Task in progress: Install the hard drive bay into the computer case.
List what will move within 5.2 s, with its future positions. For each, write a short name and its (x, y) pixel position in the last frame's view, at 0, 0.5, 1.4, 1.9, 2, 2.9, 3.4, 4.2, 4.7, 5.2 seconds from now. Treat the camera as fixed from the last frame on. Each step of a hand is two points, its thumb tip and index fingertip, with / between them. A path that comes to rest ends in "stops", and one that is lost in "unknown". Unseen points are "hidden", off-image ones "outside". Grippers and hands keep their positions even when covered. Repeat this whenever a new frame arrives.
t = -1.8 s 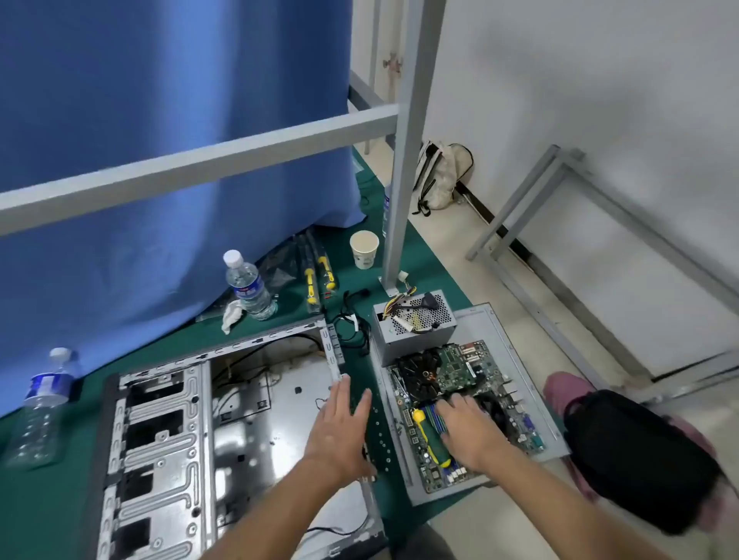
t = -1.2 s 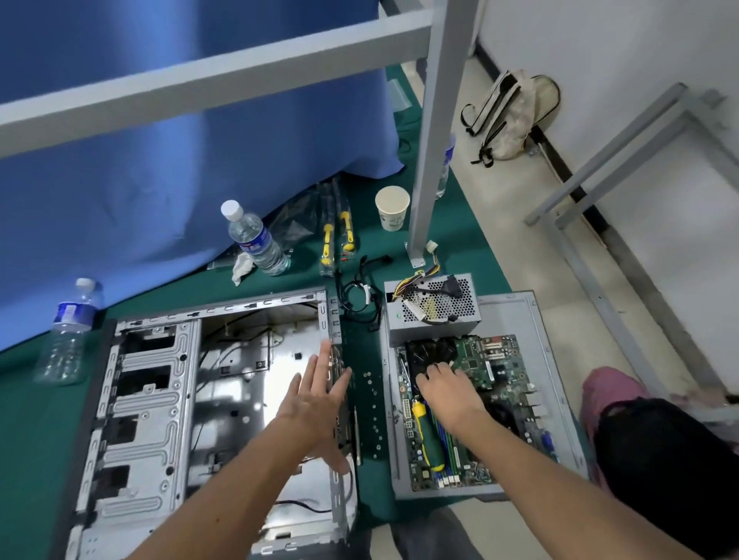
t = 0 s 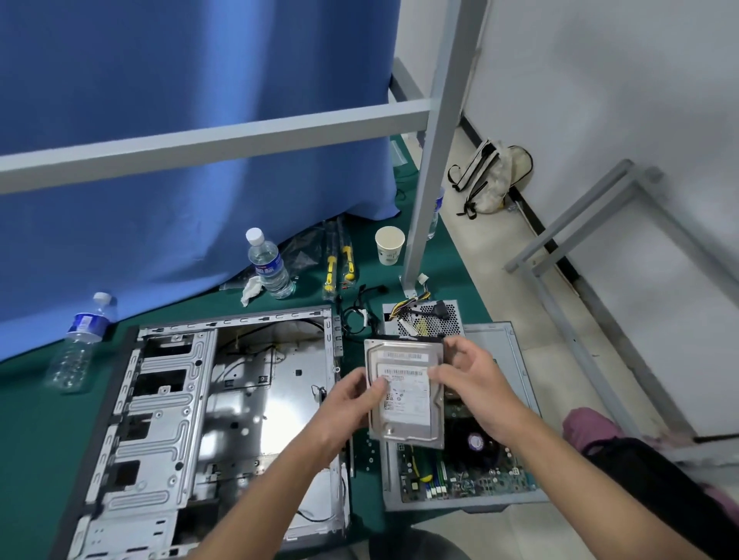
3.5-inch hard drive: (405, 390) (362, 376) (232, 410) (202, 382) (217, 383) (320, 390) (227, 381) (234, 357) (226, 357) (219, 355)
left hand: (390, 384)/(392, 374) (341, 381)/(345, 363) (225, 366)/(248, 374) (239, 370)/(247, 384) (226, 352)/(261, 368) (273, 385)/(293, 382) (198, 425)/(207, 372) (139, 369)/(127, 347) stops
right hand: (424, 372)/(426, 357) (373, 376)/(383, 365) (277, 361)/(263, 361) (174, 473)/(208, 370) (198, 471)/(222, 369) (364, 378)/(359, 379) (254, 357)/(254, 324) (274, 344)/(273, 323) (263, 343)/(257, 323) (252, 341)/(248, 320)

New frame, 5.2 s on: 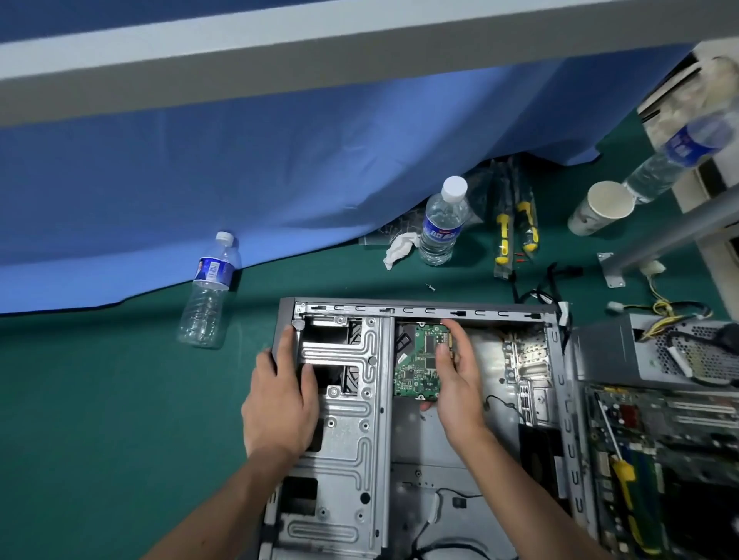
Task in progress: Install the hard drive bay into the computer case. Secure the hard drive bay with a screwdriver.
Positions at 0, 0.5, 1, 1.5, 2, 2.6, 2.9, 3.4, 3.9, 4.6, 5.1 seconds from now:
3.5-inch hard drive: (409, 361) (348, 375) stops
green and yellow screwdriver: (627, 478) (627, 478) (627, 478) (627, 478) (627, 478) (627, 478) (627, 478) (627, 478) (622, 473) (602, 499) (566, 493)
left hand: (306, 364)/(287, 327) (306, 366)/(285, 327) (302, 379)/(285, 327) (300, 380)/(285, 328) (301, 379)/(284, 328) (302, 377)/(285, 328) (301, 375)/(284, 327) (394, 452)/(378, 397) (408, 471)/(399, 421) (408, 474)/(401, 429) (406, 475)/(401, 432)
right hand: (439, 341)/(442, 315) (394, 345)/(402, 317) (387, 361)/(395, 327) (390, 365)/(396, 330) (391, 363)/(396, 328) (394, 369)/(397, 331) (461, 385)/(467, 342) (512, 437)/(557, 385) (625, 499)/(638, 486) (579, 503)/(585, 513) (554, 506)/(554, 511)

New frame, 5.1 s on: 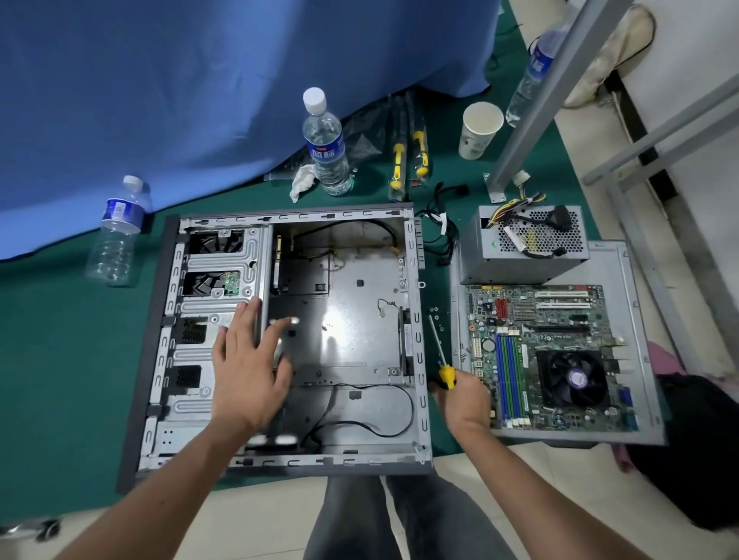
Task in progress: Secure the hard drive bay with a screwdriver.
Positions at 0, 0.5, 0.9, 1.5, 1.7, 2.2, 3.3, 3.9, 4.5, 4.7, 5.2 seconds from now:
green and yellow screwdriver: (448, 376) (477, 345) (412, 338) (298, 336) (290, 329) (299, 324) (249, 343) (181, 280) (168, 250) (173, 246) (166, 251)
small metal screw: hidden hidden hidden hidden (250, 319) (175, 277) (194, 345) (222, 324) hidden hidden hidden
left hand: (283, 355)/(285, 325) (284, 355)/(285, 325) (287, 356)/(285, 321) (256, 336)/(263, 328) (245, 326)/(249, 318) (169, 296)/(169, 280) (195, 351)/(188, 353) (222, 335)/(219, 333) (241, 294)/(236, 298) (244, 292)/(240, 297) (249, 295)/(240, 297)
right hand: (438, 388)/(437, 391) (450, 349)/(451, 349) (376, 341)/(381, 347) (260, 323)/(258, 339) (250, 319)/(252, 338) (273, 328)/(307, 335) (269, 353)/(242, 321) (166, 250)/(178, 224) (159, 241)/(147, 204) (162, 236)/(149, 201) (166, 237)/(140, 218)

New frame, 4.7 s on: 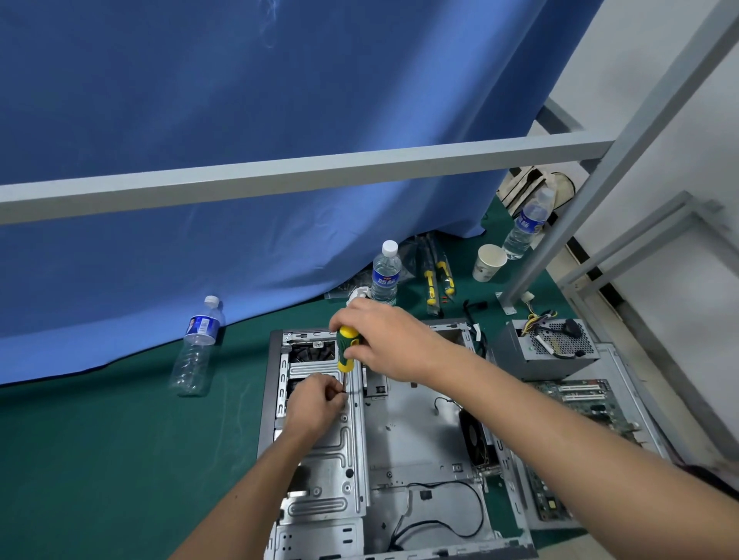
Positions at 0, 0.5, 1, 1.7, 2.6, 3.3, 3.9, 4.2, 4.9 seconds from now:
left hand: (345, 394)/(343, 399) (346, 398)/(343, 399) (301, 384)/(309, 354) stops
right hand: (342, 351)/(330, 327) (340, 352)/(319, 338) (311, 343)/(331, 331) (342, 341)/(335, 337) (336, 338)/(333, 333) (343, 347)/(336, 331) (351, 346)/(335, 340) (324, 345)/(340, 326) (339, 345)/(335, 341)

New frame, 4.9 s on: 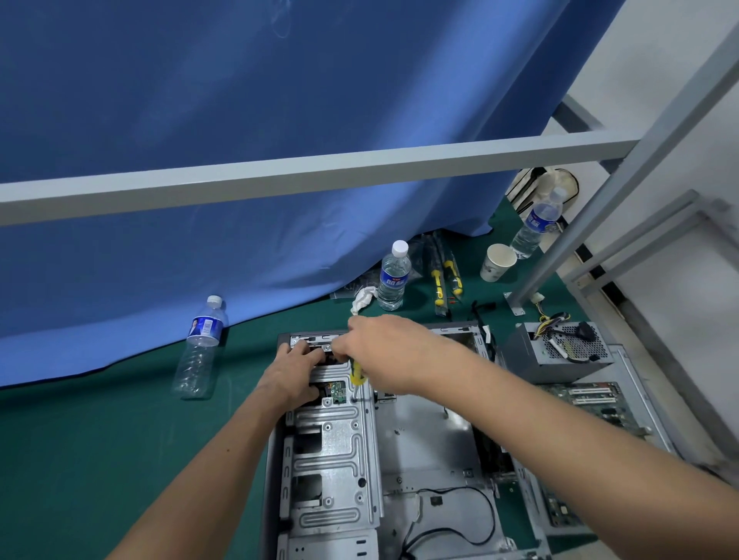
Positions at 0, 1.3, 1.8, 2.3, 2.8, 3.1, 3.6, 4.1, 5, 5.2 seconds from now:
green and yellow screwdriver: (358, 374) (361, 376) (360, 374) (359, 374) (356, 375) (356, 379) (358, 362) (453, 385) (558, 446) (563, 461)
left hand: (315, 386)/(322, 355) (314, 385)/(321, 357) (314, 386)/(323, 356) (315, 386)/(322, 357) (315, 386)/(322, 356) (316, 386)/(323, 356) (309, 387)/(320, 352) (349, 429)/(326, 392) (391, 455)/(359, 417) (391, 458)/(358, 420)
right hand: (354, 352)/(349, 349) (362, 373)/(349, 351) (364, 363)/(355, 354) (358, 360)/(357, 345) (346, 365)/(354, 342) (347, 359)/(356, 346) (352, 346)/(369, 330) (462, 405)/(451, 403) (541, 449)/(544, 462) (546, 467)/(554, 482)

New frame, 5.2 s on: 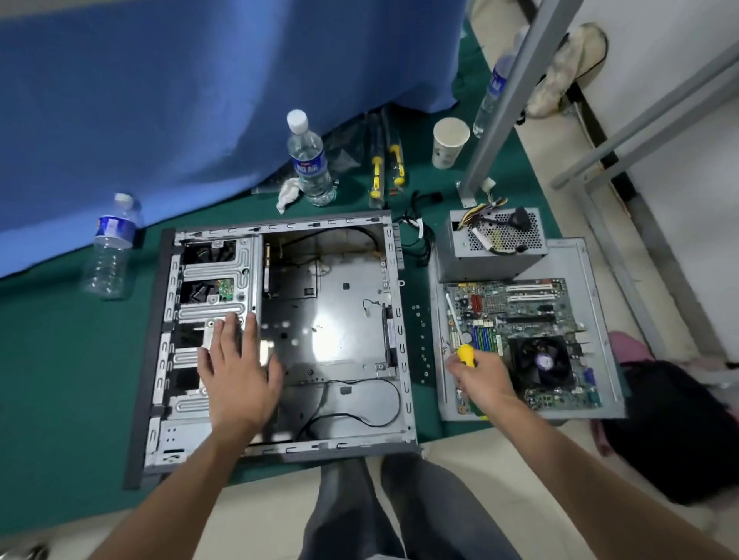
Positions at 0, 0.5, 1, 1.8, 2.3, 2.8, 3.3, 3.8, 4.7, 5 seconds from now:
green and yellow screwdriver: (466, 356) (440, 370) (446, 363) (335, 326) (290, 314) (290, 301) (319, 307) (308, 309) (214, 282) (183, 236)
small metal screw: hidden hidden hidden hidden hidden (247, 298) (196, 284) (203, 303) (194, 310) hidden
left hand: (273, 352)/(246, 317) (273, 354)/(246, 318) (273, 355)/(246, 318) (282, 344)/(280, 323) (256, 324)/(262, 317) (241, 304)/(245, 297) (197, 296)/(190, 284) (195, 309)/(197, 301) (192, 316)/(186, 317) (201, 286)/(197, 288)
right hand: (449, 361)/(452, 375) (426, 378)/(430, 385) (430, 360)/(434, 372) (298, 319)/(304, 336) (248, 309)/(264, 323) (254, 299)/(284, 321) (294, 306)/(326, 314) (298, 309)/(317, 310) (230, 276)/(228, 250) (194, 213)/(189, 186)

